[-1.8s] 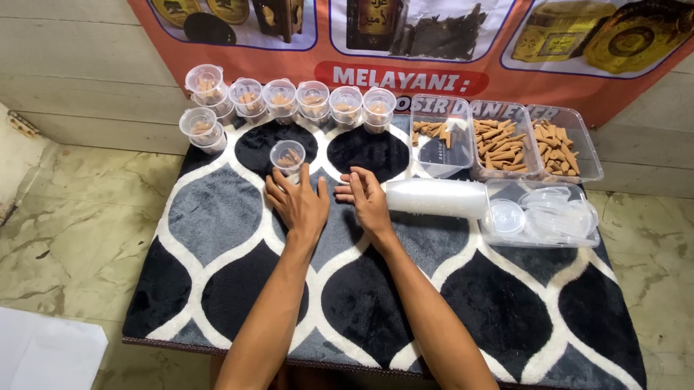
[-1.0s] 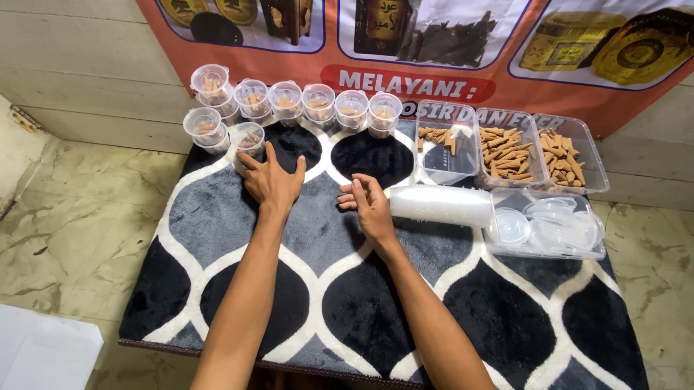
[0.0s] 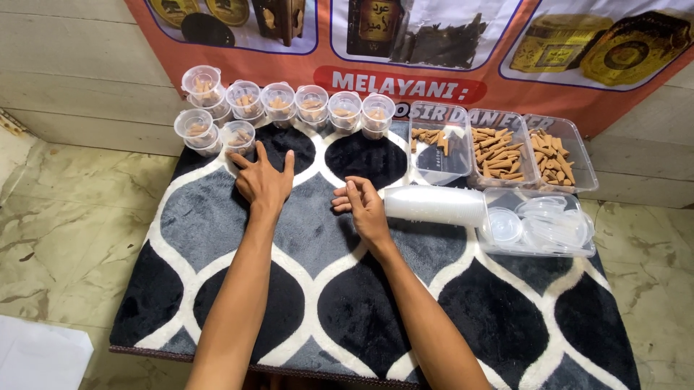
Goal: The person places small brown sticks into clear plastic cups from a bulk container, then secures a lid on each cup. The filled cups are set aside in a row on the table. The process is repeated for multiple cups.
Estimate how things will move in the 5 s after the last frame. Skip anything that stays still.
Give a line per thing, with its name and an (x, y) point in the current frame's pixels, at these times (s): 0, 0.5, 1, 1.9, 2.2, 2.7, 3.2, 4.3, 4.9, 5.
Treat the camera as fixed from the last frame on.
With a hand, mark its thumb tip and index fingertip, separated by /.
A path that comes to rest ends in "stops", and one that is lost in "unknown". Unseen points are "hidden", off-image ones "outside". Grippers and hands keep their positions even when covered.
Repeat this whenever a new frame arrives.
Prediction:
clear plastic cup: (394, 202) (394, 202) (394, 202) (394, 202) (394, 202) (394, 202) (372, 203) (362, 201) stops
left hand: (292, 154)/(258, 146) (302, 164)/(268, 153) (338, 208)/(342, 194) (351, 221)/(355, 206) (352, 221)/(355, 206) (377, 222)/(375, 191) (382, 214)/(382, 183) (350, 179)/(373, 190) (343, 185)/(369, 197) (344, 185)/(370, 197)
right hand: (351, 182)/(346, 177) (334, 193)/(331, 188) (346, 241)/(335, 223) (363, 245)/(363, 237) (374, 231)/(380, 234) (409, 202)/(412, 203) (413, 200)/(415, 202) (433, 148)/(433, 147) (433, 149)/(434, 145) (428, 144)/(430, 140)

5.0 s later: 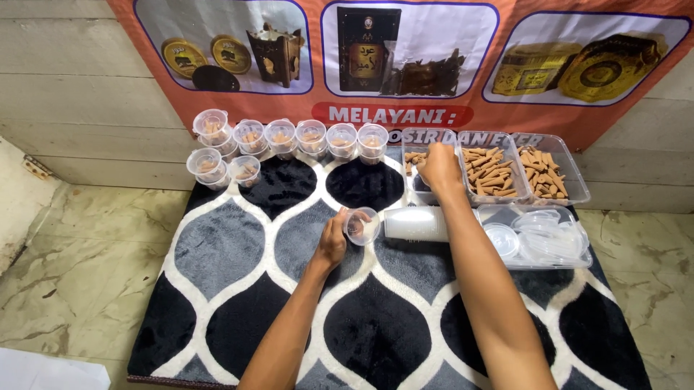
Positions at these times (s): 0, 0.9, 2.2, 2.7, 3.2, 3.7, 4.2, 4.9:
small brown cone stick: hidden hidden hidden (391, 173) (349, 221) stops
right hand: (423, 166)/(425, 162) (360, 230)/(355, 225) (417, 175)/(418, 168) (396, 182)/(396, 177) (360, 229)/(355, 224) (358, 230)/(353, 223) (417, 162)/(416, 150) (417, 158)/(417, 149)

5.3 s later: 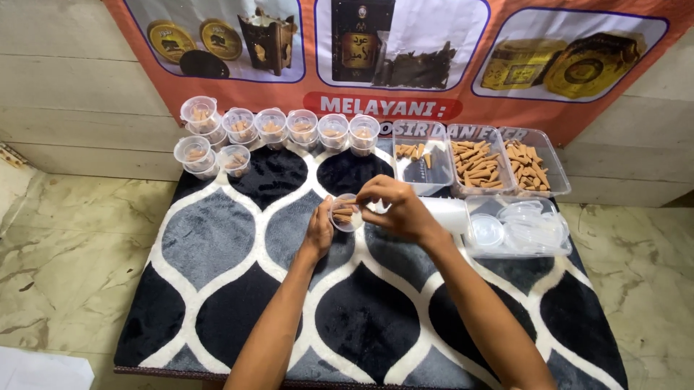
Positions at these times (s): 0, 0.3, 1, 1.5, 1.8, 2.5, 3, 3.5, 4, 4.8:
small brown cone stick: hidden hidden hidden hidden (405, 153) (349, 206) (342, 213) (345, 210) hidden hidden
left hand: (332, 196)/(361, 205) (336, 196)/(347, 197) (338, 195)/(360, 206) stops
right hand: (359, 211)/(354, 200) (352, 209)/(351, 209) (400, 146)/(401, 145) (399, 160)/(398, 159) (405, 164)/(405, 159) (361, 219)/(358, 211) (354, 224)/(349, 216) (389, 164)/(390, 167) (408, 163)/(412, 159) (391, 149)/(395, 147)

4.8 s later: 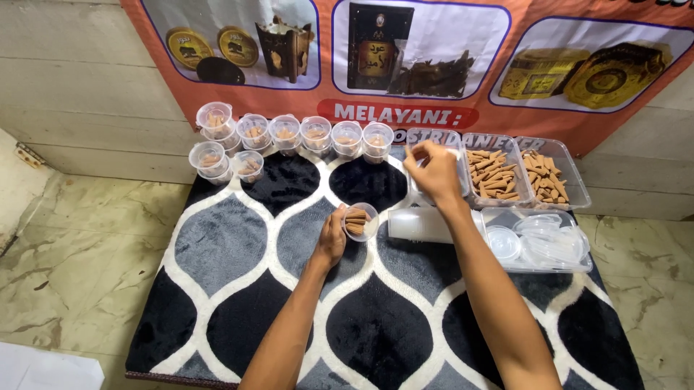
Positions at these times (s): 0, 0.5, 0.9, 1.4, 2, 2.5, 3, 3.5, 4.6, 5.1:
clear plastic cup: (360, 221) (357, 221) (358, 222) (358, 222) (356, 221) (348, 217) (347, 219) (341, 217) (338, 213) (342, 211)
round clear plastic lid: (502, 244) (502, 244) (501, 241) (501, 239) (501, 214) (351, 217) (349, 217) (344, 217) (341, 211) (345, 209)
small brown cone stick: (409, 153) (353, 221) (355, 222) hidden hidden hidden hidden hidden hidden hidden
left hand: (352, 205)/(374, 213) (346, 205)/(366, 214) (346, 206)/(372, 216) (344, 206)/(373, 218) (338, 204)/(370, 219) (329, 200)/(353, 193) (326, 199)/(353, 198) (324, 195)/(347, 197) (316, 194)/(345, 196) (321, 200)/(335, 194)
right hand: (405, 156)/(409, 155) (360, 228)/(353, 222) (455, 195)/(454, 192) (487, 257)/(489, 235) (503, 204)/(497, 192) (362, 208)/(357, 191) (364, 212)/(356, 207) (346, 227)/(337, 206) (335, 230)/(335, 205) (335, 226)/(338, 205)

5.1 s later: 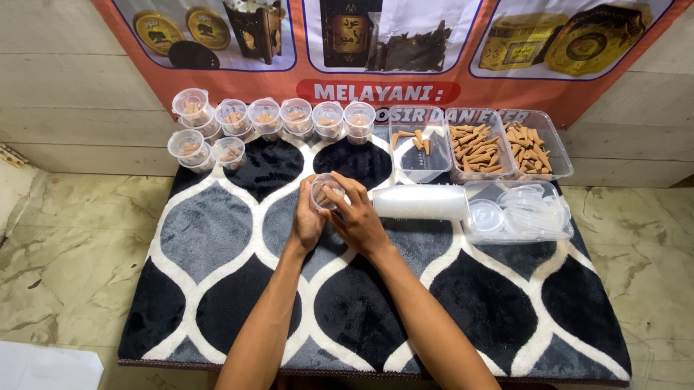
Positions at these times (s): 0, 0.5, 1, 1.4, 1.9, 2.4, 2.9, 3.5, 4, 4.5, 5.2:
left hand: (306, 184)/(319, 178) (323, 183)/(330, 181) (336, 191)/(337, 182) (338, 194)/(333, 180) (313, 182)/(324, 182) (310, 180)/(323, 181) (305, 180)/(324, 186) (309, 179)/(329, 183) stops
right hand: (320, 210)/(322, 188) (330, 202)/(327, 181) (348, 193)/(346, 182) (342, 193)/(341, 183) (341, 191)/(338, 182) (341, 192)/(336, 180) (338, 194)/(331, 182) (342, 193)/(335, 181) (319, 207)/(334, 184) (324, 206)/(336, 180) (325, 209)/(338, 185)

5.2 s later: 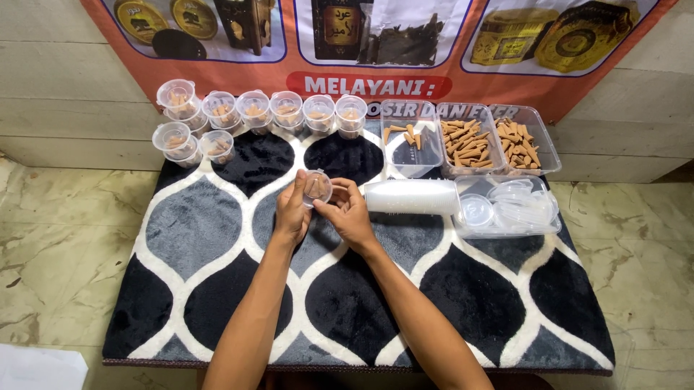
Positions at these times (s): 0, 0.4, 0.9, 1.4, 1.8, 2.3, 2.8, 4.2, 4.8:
right hand: (315, 201)/(329, 177) (324, 191)/(325, 172) (317, 195)/(325, 173) (315, 200)/(327, 179) (327, 191)/(325, 175) (330, 189)/(326, 175) (324, 191)/(326, 179) (324, 190)/(325, 174) (329, 189)/(330, 173)

